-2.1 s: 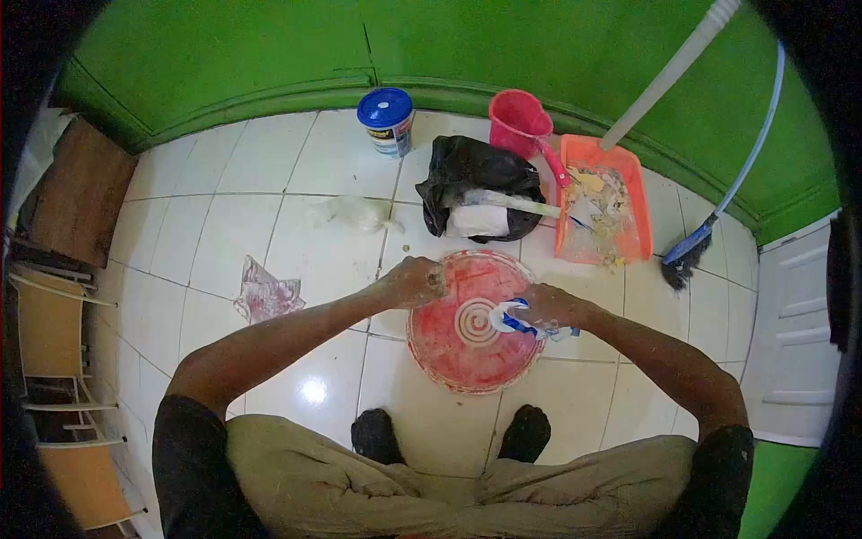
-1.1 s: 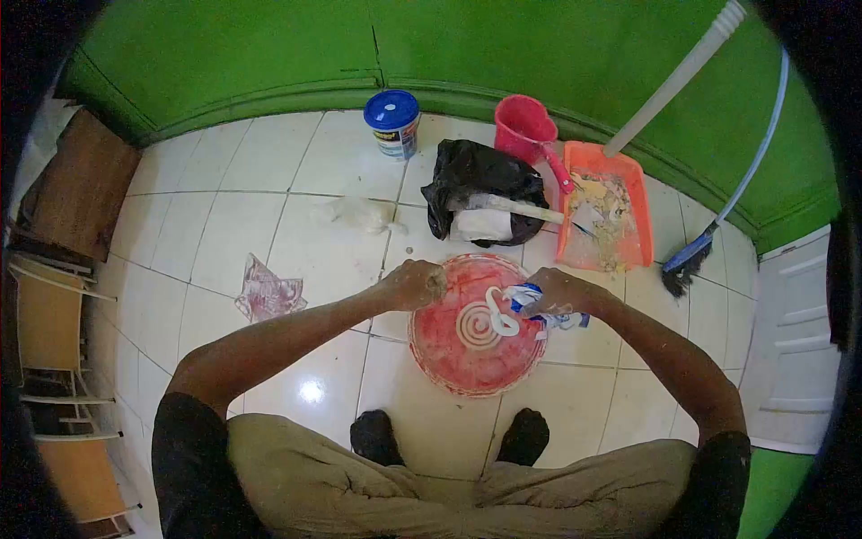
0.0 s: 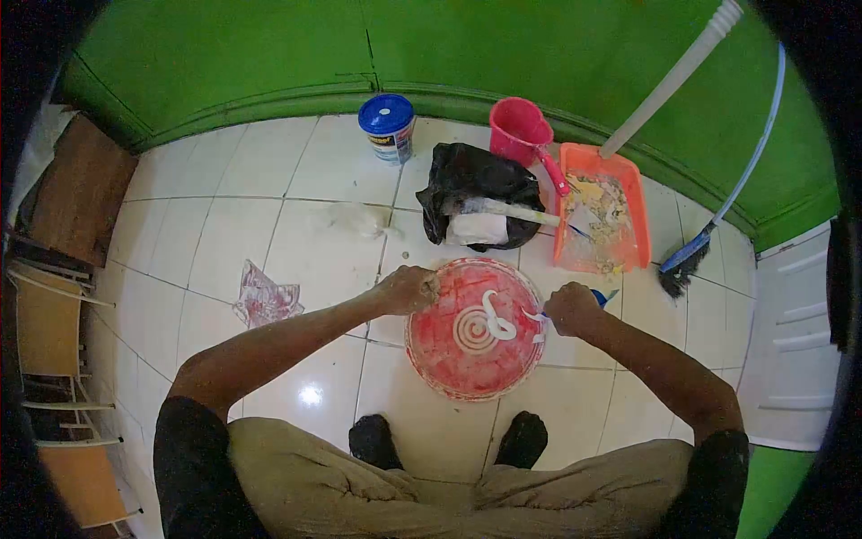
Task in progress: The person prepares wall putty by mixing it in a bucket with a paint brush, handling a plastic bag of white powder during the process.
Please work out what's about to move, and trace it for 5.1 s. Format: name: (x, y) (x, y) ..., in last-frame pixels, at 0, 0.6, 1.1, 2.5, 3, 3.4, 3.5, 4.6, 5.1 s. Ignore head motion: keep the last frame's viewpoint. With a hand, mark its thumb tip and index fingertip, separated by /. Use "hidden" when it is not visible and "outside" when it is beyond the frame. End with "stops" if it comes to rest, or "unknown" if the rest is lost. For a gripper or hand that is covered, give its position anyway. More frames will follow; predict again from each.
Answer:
blue and white paste packet: (590, 300) (565, 275) (576, 285) stops
putty-covered brush with pale handle: (512, 212) (512, 212) (512, 212) (509, 211) (568, 206) (585, 252) (573, 240) (538, 292) (496, 375)
left hand: (436, 299)/(433, 292) (430, 252)/(407, 227) (443, 207)/(427, 216) (430, 206)/(420, 199) (530, 240)/(538, 197) (541, 279)/(536, 266) (538, 271)/(535, 260) (417, 318)/(403, 310) (414, 363)/(399, 351)
right hand: (561, 318)/(558, 312) (555, 282)/(558, 272) (569, 294)/(576, 278) (530, 228)/(521, 210) (609, 202)/(613, 209) (604, 260)/(603, 259) (578, 274)/(575, 265) (514, 297)/(510, 290) (500, 358)/(492, 345)

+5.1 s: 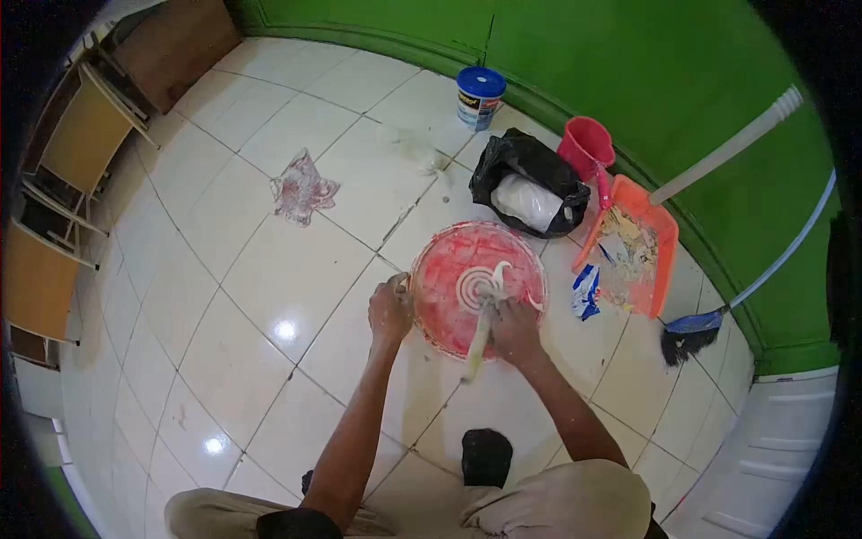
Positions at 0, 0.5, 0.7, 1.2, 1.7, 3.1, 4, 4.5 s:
putty-covered brush with pale handle: (481, 334) (486, 334) (490, 317) (478, 341) (524, 301) (497, 314) (514, 285) (539, 258)
right hand: (491, 321)/(490, 302) (492, 314)/(492, 299) (497, 300)/(496, 284) (498, 331)/(497, 306) (502, 299)/(508, 291) (503, 300)/(502, 287) (487, 302)/(491, 293) (513, 273)/(519, 276)

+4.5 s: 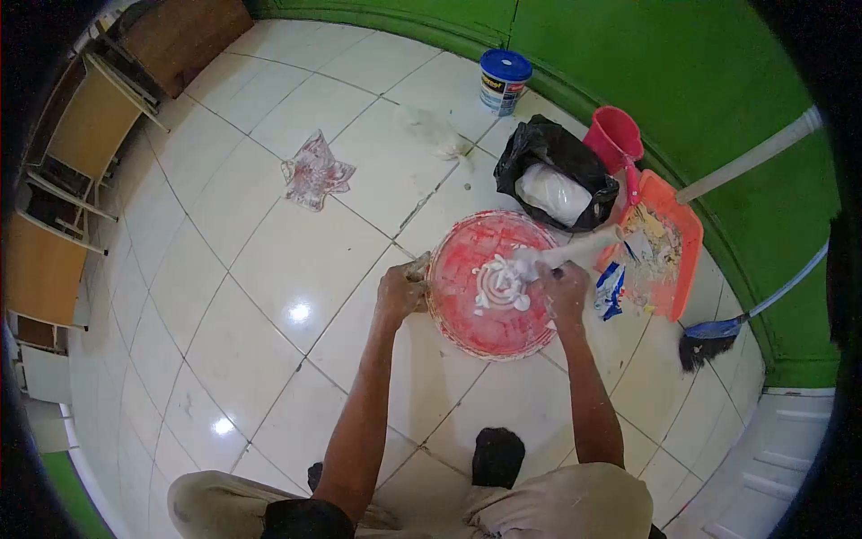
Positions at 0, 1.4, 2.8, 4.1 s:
putty-covered brush with pale handle: (566, 253) (528, 294) (548, 295) (487, 343)
right hand: (537, 268)/(543, 271) (509, 316)/(508, 307) (530, 309)/(534, 308) (495, 335)/(496, 313)

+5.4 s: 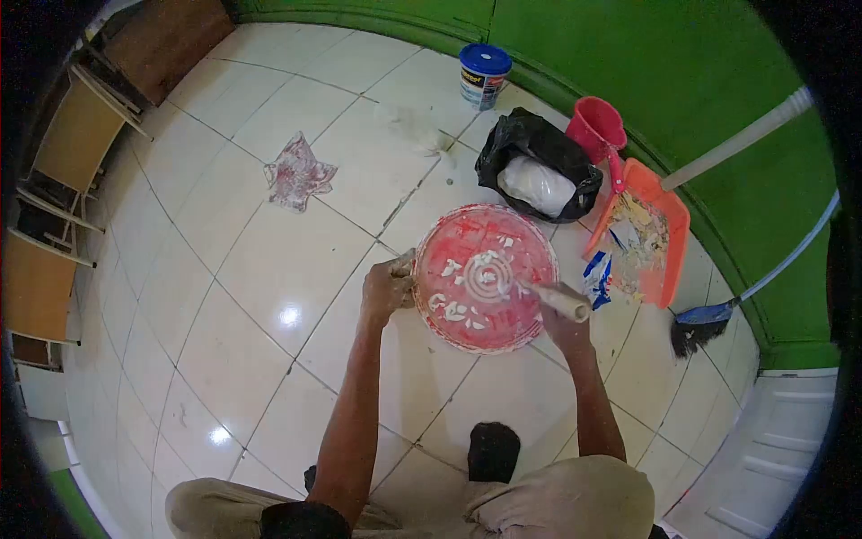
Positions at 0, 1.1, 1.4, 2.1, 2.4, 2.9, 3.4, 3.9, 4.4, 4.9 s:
putty-covered brush with pale handle: (552, 298) (559, 339) (569, 318) (541, 310) (550, 279) (495, 297) (488, 297) (497, 304) (474, 326) (468, 304)
right hand: (542, 299)/(538, 286) (542, 333)/(544, 326) (553, 316)/(555, 311) (526, 322)/(536, 325) (523, 294)/(529, 293) (500, 293)/(502, 278) (498, 290)/(499, 272) (514, 289)/(511, 271) (487, 306)/(482, 290) (474, 294)/(469, 277)

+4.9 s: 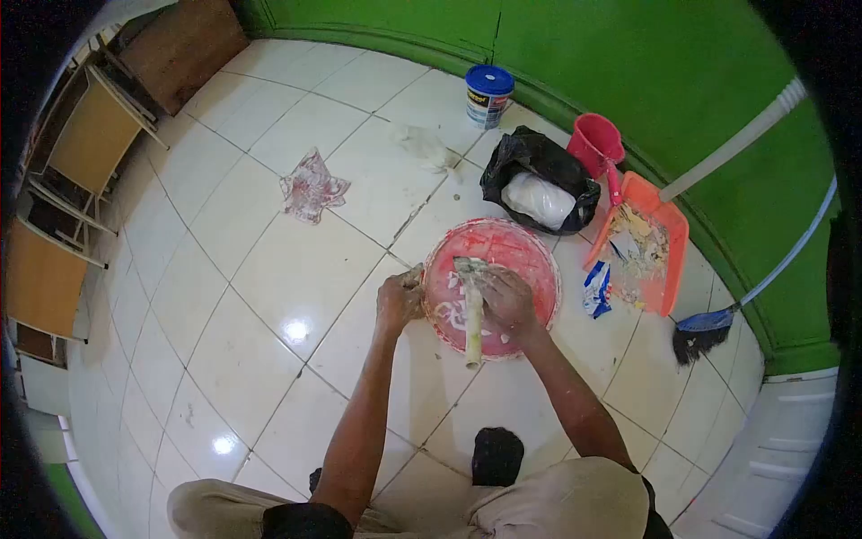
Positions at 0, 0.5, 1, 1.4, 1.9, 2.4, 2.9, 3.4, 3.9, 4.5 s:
putty-covered brush with pale handle: (473, 311) (509, 275) (533, 240) (488, 312) (484, 336) (560, 304) (580, 318) (601, 318) (550, 363) (582, 282)
left hand: (424, 288)/(418, 267) (425, 287)/(418, 267) (424, 285)/(417, 268) (423, 285)/(418, 269) (429, 285)/(420, 273) (416, 294)/(405, 275) (415, 296)/(408, 274) (409, 296)/(406, 271) stops
right hand: (479, 301)/(475, 285) (492, 293)/(498, 292) (512, 263)/(518, 260) (511, 305)/(513, 293) (500, 326)/(501, 310) (527, 310)/(533, 300) (559, 319)/(563, 317) (579, 319)/(583, 319) (556, 363)/(548, 343) (558, 306)/(562, 302)

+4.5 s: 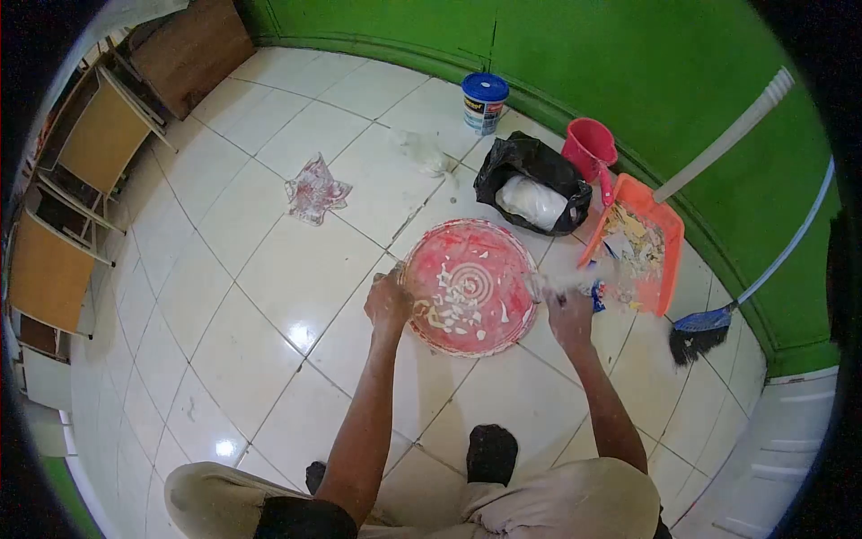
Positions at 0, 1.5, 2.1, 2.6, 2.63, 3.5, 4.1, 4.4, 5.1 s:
putty-covered brush with pale handle: (572, 279) (494, 334) (534, 318) (559, 299) (558, 298) (554, 297) (566, 300) (566, 300) hidden
small clear bag of white powder: (424, 154) (424, 154) (424, 154) (424, 154) (423, 153) (389, 166) (456, 269) (489, 290) (527, 297)
left hand: (402, 290)/(401, 270) (396, 283)/(394, 276) (395, 186)/(385, 163) (391, 146)/(395, 131) (392, 145)/(395, 133) (369, 143)/(371, 145) (434, 225)/(434, 237) (444, 250)/(452, 257) (493, 287)/(522, 294)
right hand: (549, 303)/(553, 298) (497, 330)/(496, 315) (517, 315)/(518, 305) (537, 300)/(539, 302) (537, 301)/(540, 302) (532, 302)/(542, 297) (473, 294)/(490, 244) (499, 278)/(508, 277) (508, 268)/(518, 266)

